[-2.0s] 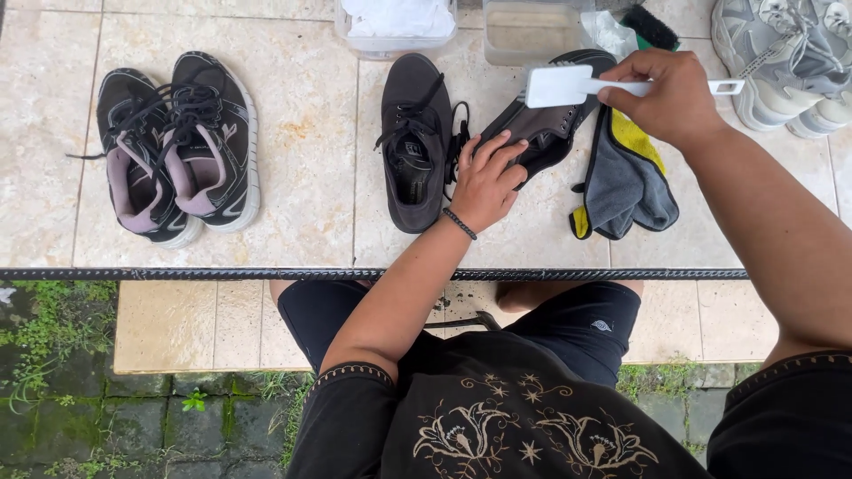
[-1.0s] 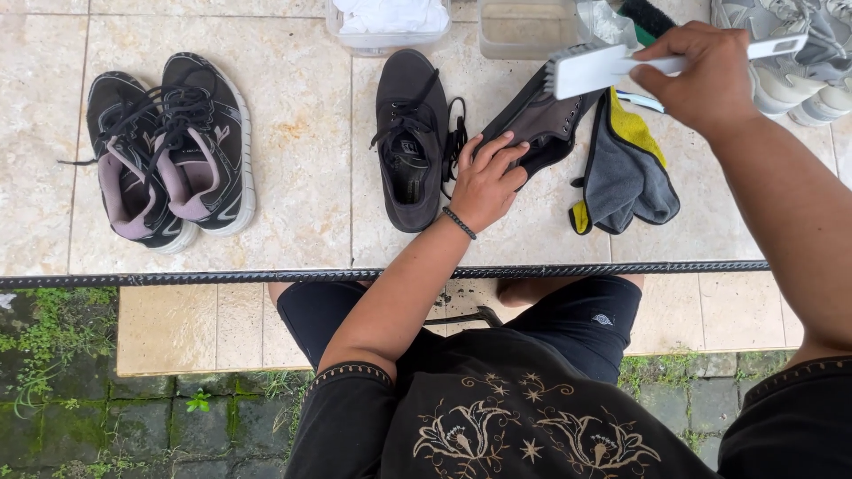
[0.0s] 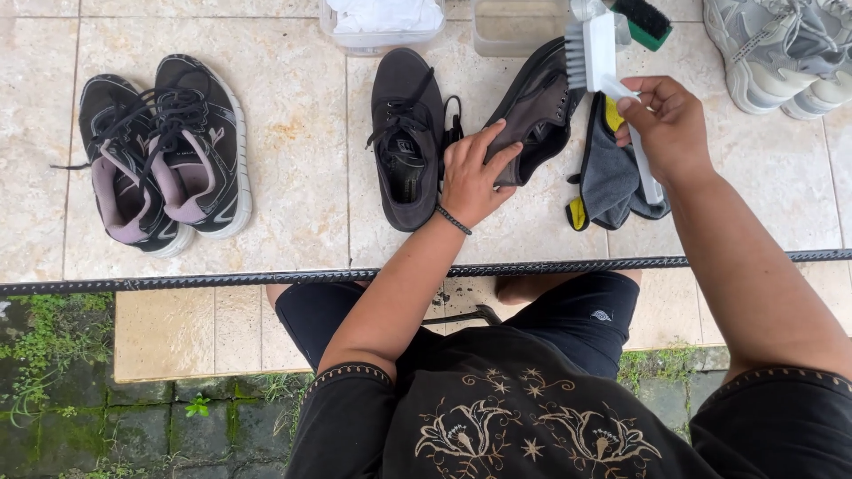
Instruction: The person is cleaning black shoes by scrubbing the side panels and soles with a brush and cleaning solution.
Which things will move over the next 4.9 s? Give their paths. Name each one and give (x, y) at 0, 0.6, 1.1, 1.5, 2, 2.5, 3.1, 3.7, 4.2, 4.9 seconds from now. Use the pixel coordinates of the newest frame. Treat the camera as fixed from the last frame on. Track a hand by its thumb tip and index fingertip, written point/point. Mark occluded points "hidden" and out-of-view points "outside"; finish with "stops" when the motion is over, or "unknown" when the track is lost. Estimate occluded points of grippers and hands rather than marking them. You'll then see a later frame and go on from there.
white scrub brush: (618, 93) (580, 113) (572, 120) (598, 95) (593, 97) (588, 102) (591, 109) (594, 108) (596, 112) (611, 105)
left hand: (510, 185)/(520, 148) (510, 181)/(527, 159) (516, 175)/(527, 157) (514, 188)/(520, 168) (532, 157)/(527, 150) (521, 174)/(521, 162) (512, 182)/(512, 164) (513, 172)/(512, 162) stops
right hand: (621, 98)/(621, 88) (586, 124)/(584, 113) (566, 123)/(571, 118) (595, 93)/(603, 96) (589, 95)/(592, 92) (590, 98)/(593, 100) (585, 103)/(596, 109) (595, 106)/(600, 103) (595, 113)/(599, 105) (611, 106)/(617, 101)

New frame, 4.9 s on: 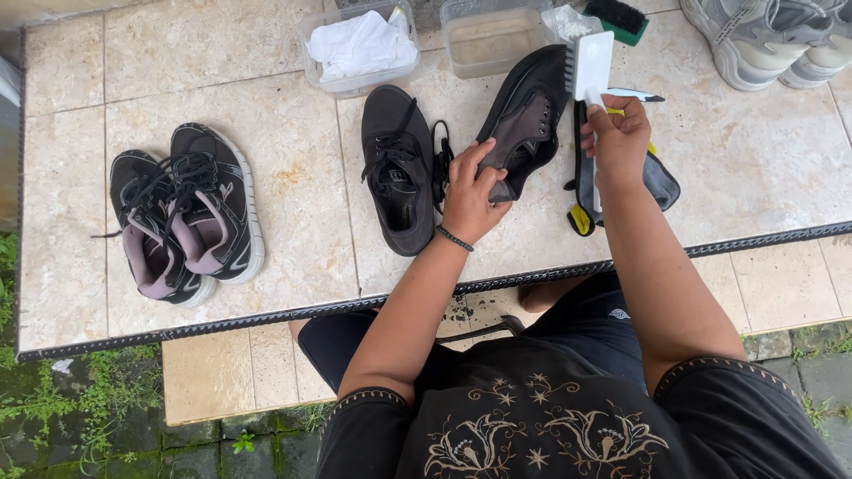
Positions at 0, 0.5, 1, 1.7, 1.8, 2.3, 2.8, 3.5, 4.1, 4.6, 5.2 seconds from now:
white scrub brush: (594, 106) (593, 115) (594, 128) (554, 122) (545, 131) (532, 140) (531, 141) (550, 78) (489, 32) (497, 18) (503, 5)
left hand: (505, 185)/(503, 177) (504, 187)/(500, 177) (506, 184)/(506, 177) (511, 177)/(504, 171) (510, 176)/(504, 170) (510, 170)/(502, 167) (517, 168)/(509, 164) (509, 195)/(507, 183) stops
right hand: (594, 107)/(599, 101) (594, 115)/(598, 109) (595, 129)/(599, 121) (559, 122)/(557, 113) (543, 135)/(543, 125) (532, 147)/(533, 137) (531, 148)/(533, 140) (550, 73)/(553, 69) (499, 38)/(506, 31) (508, 27)/(515, 22) (516, 18)/(520, 16)

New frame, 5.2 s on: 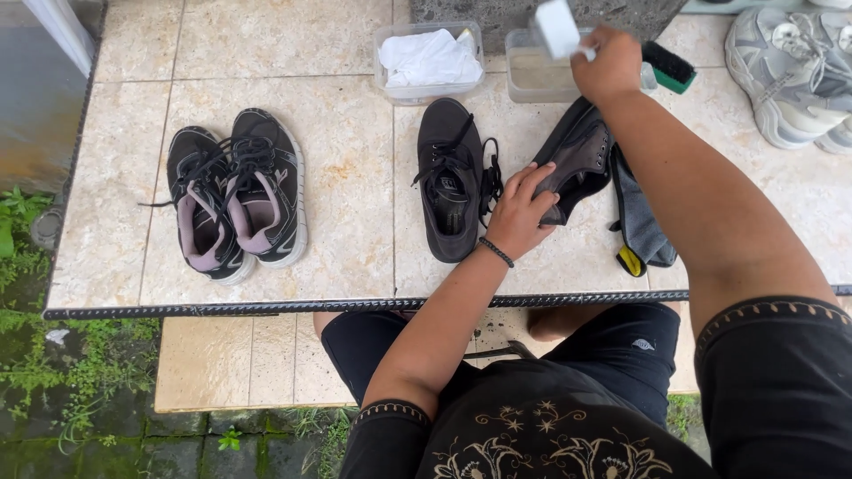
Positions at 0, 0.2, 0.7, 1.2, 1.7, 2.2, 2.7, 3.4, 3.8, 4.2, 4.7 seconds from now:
white scrub brush: (568, 40) (564, 52) (625, 144) (611, 171) (598, 173) (602, 162) (603, 152) (608, 157) (627, 146) (625, 154) (617, 163)
left hand: (554, 220)/(553, 203) (553, 219)/(551, 203) (548, 213)/(552, 197) (546, 215)/(548, 187) (543, 213)/(545, 185) stops
right hand: (579, 53)/(582, 52) (569, 58)/(579, 58) (633, 141)/(628, 143) (614, 170)/(612, 170) (597, 171)/(597, 173) (603, 158)/(601, 160) (607, 149)/(603, 151) (611, 162)/(610, 151) (626, 150)/(631, 145) (630, 161)/(629, 149) (624, 167)/(619, 156)

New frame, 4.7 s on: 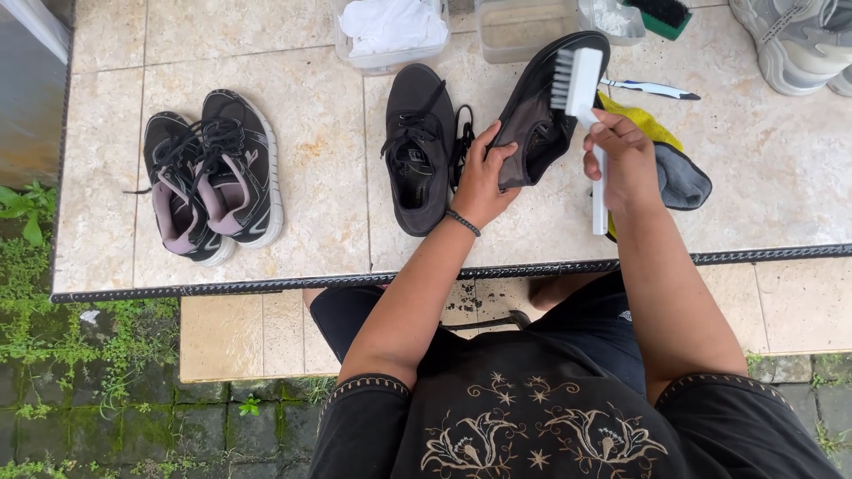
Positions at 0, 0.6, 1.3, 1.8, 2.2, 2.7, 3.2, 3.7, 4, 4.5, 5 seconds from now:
white scrub brush: (587, 122) (581, 121) (563, 118) (561, 127) (536, 153) (559, 140) (558, 131) (570, 135) (586, 108) (597, 105) (593, 105)
left hand: (518, 178)/(515, 145) (518, 181)/(515, 147) (519, 178)/(507, 140) (520, 177)/(504, 146) (519, 178)/(501, 155) (519, 176)/(500, 156) (519, 177)/(500, 157) (519, 177)/(504, 150) stops
right hand: (594, 127)/(591, 114) (589, 128)/(585, 112) (562, 127)/(563, 111) (565, 138)/(562, 121) (544, 157)/(537, 145) (573, 143)/(563, 130) (571, 135)/(560, 124) (584, 141)/(573, 133) (600, 109)/(586, 101) (609, 106)/(597, 97) (602, 106)/(593, 95)

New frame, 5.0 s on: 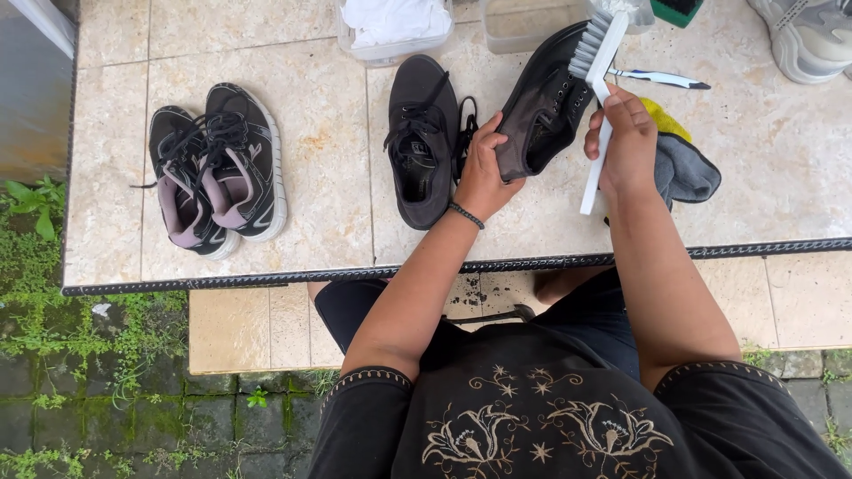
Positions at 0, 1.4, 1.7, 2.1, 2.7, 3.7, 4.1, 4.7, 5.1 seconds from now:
white scrub brush: (600, 96) (540, 42) (532, 38) (530, 42) (558, 30) (568, 129) (570, 128) (569, 117) (573, 112)
right hand: (609, 97)/(601, 85) (535, 20)/(539, 12) (524, 20)/(525, 19) (524, 24)/(524, 24) outside (580, 137)/(573, 124) (586, 134)/(576, 123) (586, 126)/(575, 113) (591, 121)/(582, 107)

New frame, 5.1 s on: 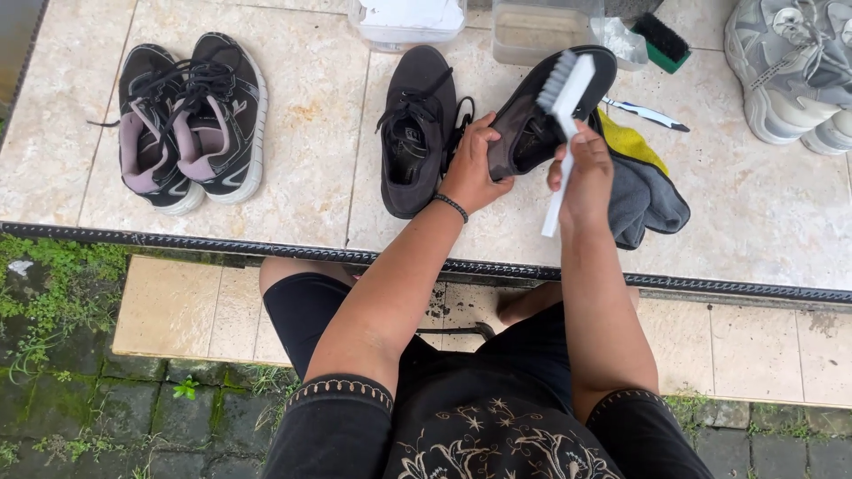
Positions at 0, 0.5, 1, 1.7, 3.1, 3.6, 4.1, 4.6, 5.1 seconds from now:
white scrub brush: (566, 125) (556, 133) (550, 139) (611, 126) (522, 152) (534, 146) (516, 164) (536, 144) (571, 119)
left hand: (511, 172)/(498, 137) (514, 171)/(498, 135) (515, 170)/(499, 135) (514, 170)/(500, 134) (523, 174)/(485, 111) (511, 161)/(487, 116) (509, 164)/(485, 121) stops
right hand: (581, 136)/(574, 122) (568, 144)/(560, 130) (564, 151)/(556, 141) (625, 143)/(619, 126) (539, 159)/(528, 144) (540, 163)/(537, 138) (522, 181)/(518, 155) (542, 161)/(539, 134) (573, 133)/(574, 107)

